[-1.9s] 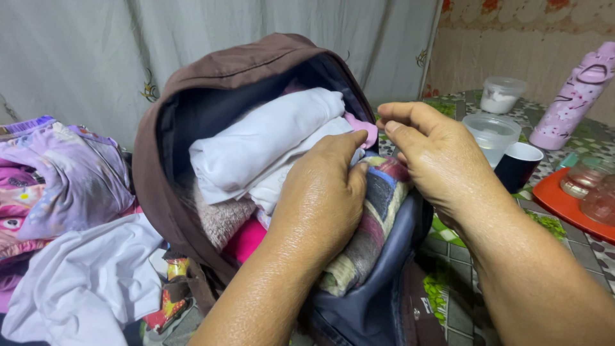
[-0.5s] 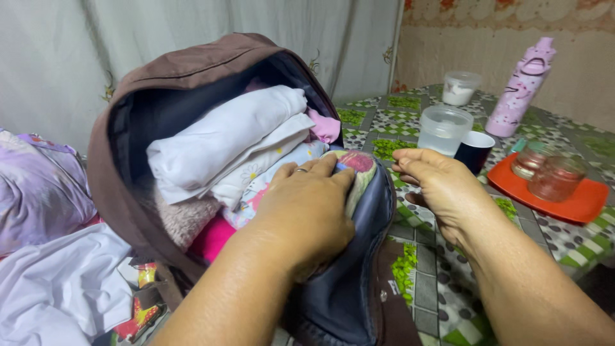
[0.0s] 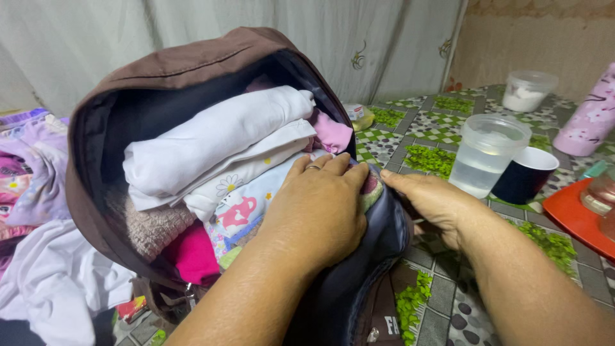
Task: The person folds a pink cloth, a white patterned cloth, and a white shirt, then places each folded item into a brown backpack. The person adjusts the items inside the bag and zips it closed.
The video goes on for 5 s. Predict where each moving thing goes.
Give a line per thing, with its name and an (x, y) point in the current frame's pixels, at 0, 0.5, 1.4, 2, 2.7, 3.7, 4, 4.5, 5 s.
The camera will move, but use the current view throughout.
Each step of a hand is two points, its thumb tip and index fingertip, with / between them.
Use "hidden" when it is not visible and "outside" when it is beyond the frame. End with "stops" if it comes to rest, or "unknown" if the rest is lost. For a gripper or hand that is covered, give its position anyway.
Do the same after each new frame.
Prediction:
brown backpack: (240, 197) (256, 198) (252, 196) (254, 193) (254, 194) (257, 190) (253, 193) (263, 200) (243, 222)
rolled multicolored patterned cloth: (369, 190) (336, 205) (277, 230) stops
left hand: (355, 210)/(361, 165) (382, 173)/(353, 182) (357, 172)/(348, 182) (361, 175)/(360, 183) (357, 173)/(351, 175) (346, 154)/(340, 162) (340, 153)/(331, 153) (290, 145)/(300, 152) (116, 229)/(144, 250)
right hand: (387, 176)/(378, 196) (385, 138)/(371, 144) (350, 174)/(342, 172) (349, 168)/(344, 177) (347, 166)/(341, 175) (366, 117)/(368, 125) (362, 92)/(360, 109) (366, 97)/(359, 113) (313, 123)/(309, 133)

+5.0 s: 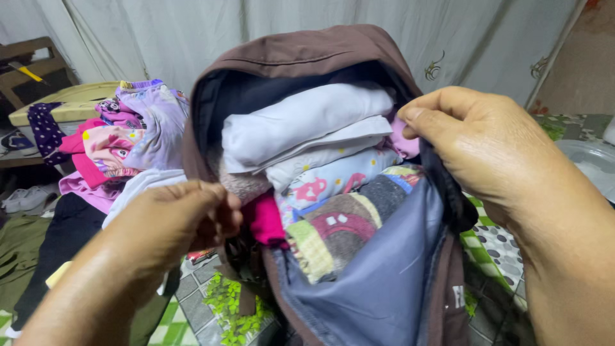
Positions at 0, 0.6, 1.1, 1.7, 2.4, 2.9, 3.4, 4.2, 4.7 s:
brown backpack: (332, 197) (330, 202) (325, 209) (329, 208) (310, 206) (322, 202) (318, 214) (308, 207) (279, 198)
left hand: (220, 186)/(236, 208) (289, 249)/(273, 263) (297, 252)/(283, 256) (298, 233)/(299, 260) (287, 219)/(291, 243) (283, 238)/(293, 261) (288, 248)/(255, 224) (296, 240)/(275, 238) (288, 233)/(264, 225)
right hand: (410, 115)/(401, 125) (304, 197)/(296, 219) (308, 260)/(298, 282) (354, 243)/(338, 261) (317, 203)/(323, 246) (280, 221)/(283, 259) (288, 232)/(279, 251) (291, 211)/(287, 229) (299, 135)/(292, 158)

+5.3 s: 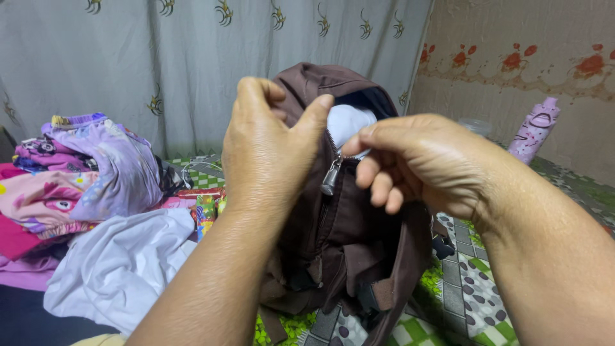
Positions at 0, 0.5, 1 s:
brown backpack: (341, 202) (342, 191) (341, 178)
folded white shirt: (349, 125) (333, 127) (351, 121)
left hand: (326, 102)/(277, 97) (283, 113)/(264, 93) (288, 57)/(273, 65)
right hand: (367, 129)/(351, 152) (335, 131)/(320, 108) (321, 152)/(311, 137)

